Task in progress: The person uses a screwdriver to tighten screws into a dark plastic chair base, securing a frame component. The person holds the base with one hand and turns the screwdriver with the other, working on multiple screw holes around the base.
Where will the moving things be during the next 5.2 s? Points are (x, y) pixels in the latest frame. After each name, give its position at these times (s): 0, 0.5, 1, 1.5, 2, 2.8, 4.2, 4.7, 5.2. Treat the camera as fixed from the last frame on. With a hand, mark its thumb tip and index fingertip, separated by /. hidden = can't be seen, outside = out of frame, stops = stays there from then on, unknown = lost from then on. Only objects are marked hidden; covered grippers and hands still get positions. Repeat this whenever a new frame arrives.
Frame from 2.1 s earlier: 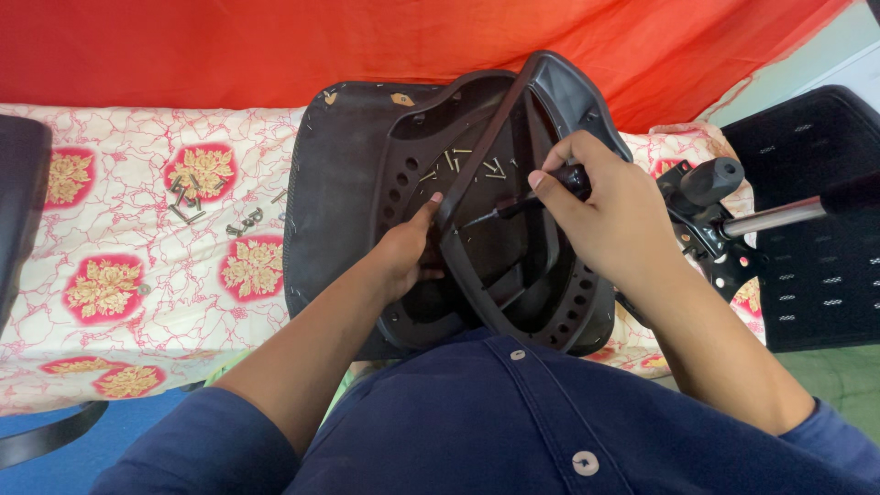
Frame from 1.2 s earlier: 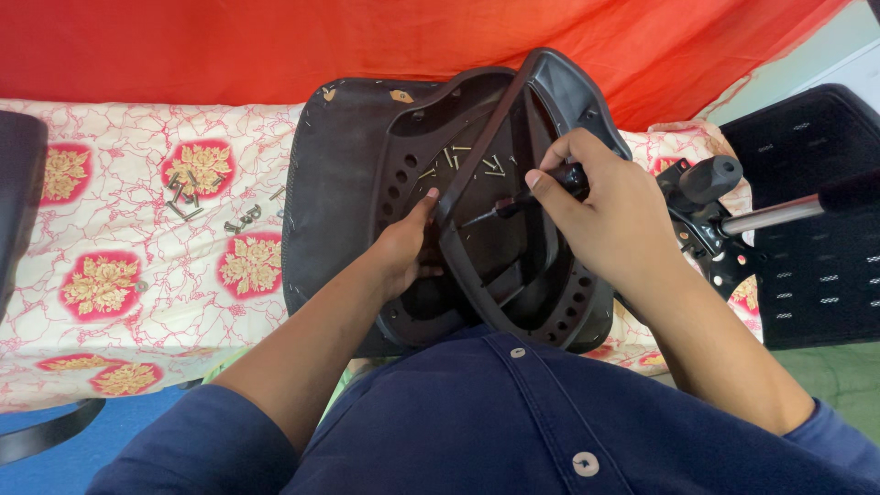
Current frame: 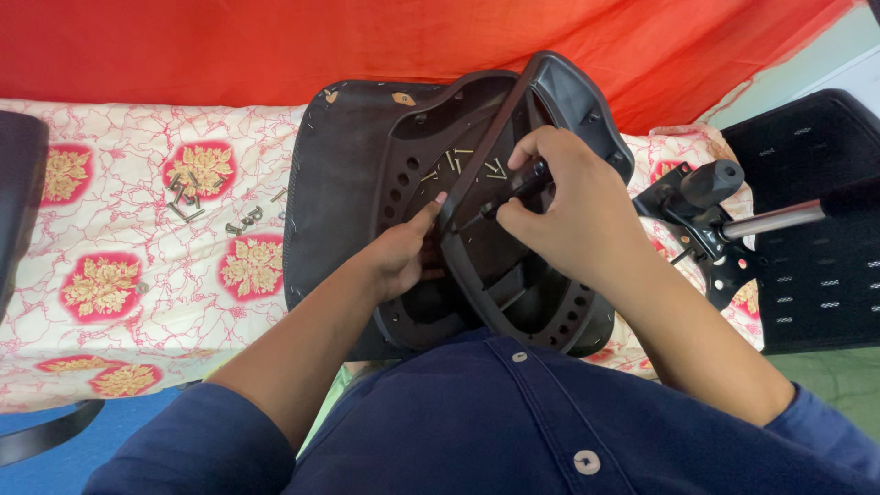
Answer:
black-handled screwdriver: (512, 193) (509, 191) (509, 185) (511, 185) (526, 194) (558, 264) (513, 253) (503, 253) (502, 255)
right hand: (500, 204)/(519, 164) (502, 189)/(521, 159) (503, 174)/(520, 149) (512, 169)/(528, 148) (563, 141)/(556, 142) (493, 227)/(486, 230) (461, 232)/(463, 228) (456, 242)/(472, 227) (458, 242)/(468, 223)

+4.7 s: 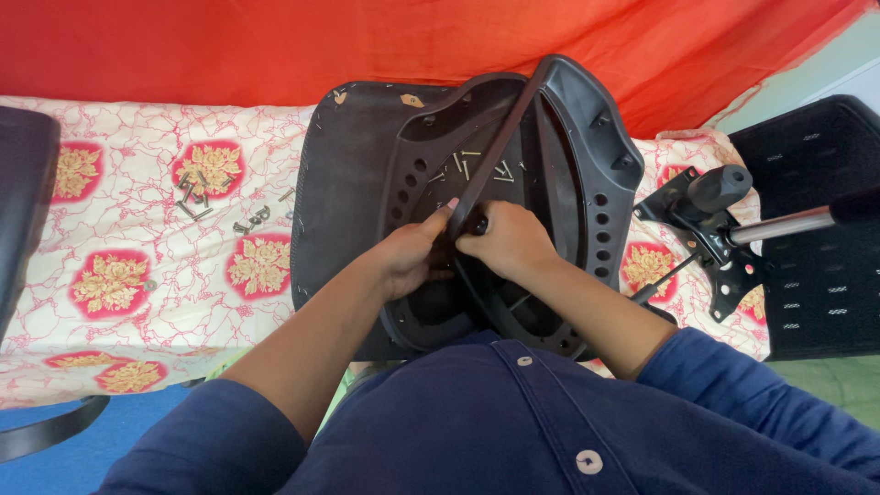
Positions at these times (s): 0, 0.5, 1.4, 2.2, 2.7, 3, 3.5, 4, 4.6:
black-handled screwdriver: (509, 257) (508, 259) (543, 257) (582, 262) (568, 271) (530, 286) (518, 291) (519, 288) (520, 281)
left hand: (451, 200)/(473, 232) (451, 199)/(475, 234) (443, 195)/(466, 232) (463, 252)/(457, 236) (469, 245)/(453, 223) (468, 242)/(451, 224) (468, 245)/(460, 222) stops
right hand: (462, 245)/(478, 231) (465, 245)/(475, 226) (498, 195)/(499, 202) (564, 186)/(567, 197) (533, 223)/(535, 211) (480, 260)/(488, 253) (476, 260)/(477, 256) (477, 258)/(479, 252) (480, 258)/(480, 249)

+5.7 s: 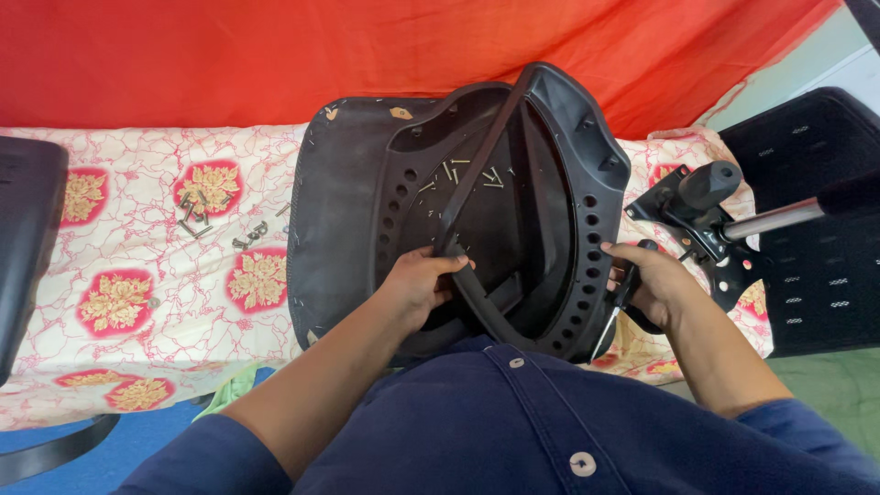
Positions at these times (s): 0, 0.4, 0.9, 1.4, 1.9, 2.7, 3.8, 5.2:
black-handled screwdriver: (624, 292) (627, 276) (633, 252) (635, 258) (640, 279) (620, 293) (580, 182) (509, 231)
black plastic armrest frame with holes: (536, 213) (532, 210) (530, 183) (535, 188) (543, 220) (532, 214) (520, 212) (518, 216)
left hand: (461, 257)/(464, 257) (460, 261)/(461, 256) (435, 256)/(437, 245) (439, 254)/(443, 245) (464, 259)/(466, 249) (453, 251)/(449, 239) (455, 262)/(420, 240) (452, 258)/(431, 241)
right hand: (603, 244)/(601, 255) (606, 241)/(593, 246) (624, 221)/(599, 212) (630, 229)/(601, 220) (616, 248)/(601, 244) (596, 234)/(594, 252) (558, 198)/(565, 176) (513, 281)/(509, 243)

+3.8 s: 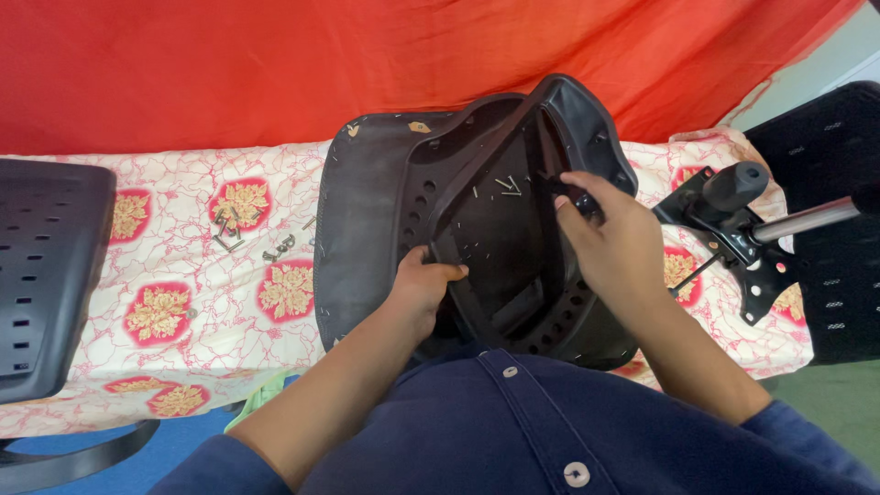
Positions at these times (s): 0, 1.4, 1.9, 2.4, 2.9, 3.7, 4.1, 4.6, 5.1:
black-handled screwdriver: (575, 197) (502, 248) stops
black plastic armrest frame with holes: (529, 220) (526, 224) (513, 225) (501, 226) (504, 234) (514, 242) stops
left hand: (465, 270)/(432, 249) (462, 268)/(441, 250) (441, 270)/(423, 250) (423, 266)/(397, 247) (425, 266)/(390, 223) (525, 213)/(457, 84) (484, 221)/(423, 124) (489, 230)/(442, 137) (471, 148)/(467, 266)
right hand: (564, 206)/(572, 183) (522, 289)/(518, 251) (513, 301)/(509, 271) (506, 303)/(495, 277) (510, 296)/(500, 274) (527, 184)/(609, 49) (499, 209)/(549, 117) (503, 222)/(550, 128) (605, 140)/(610, 232)

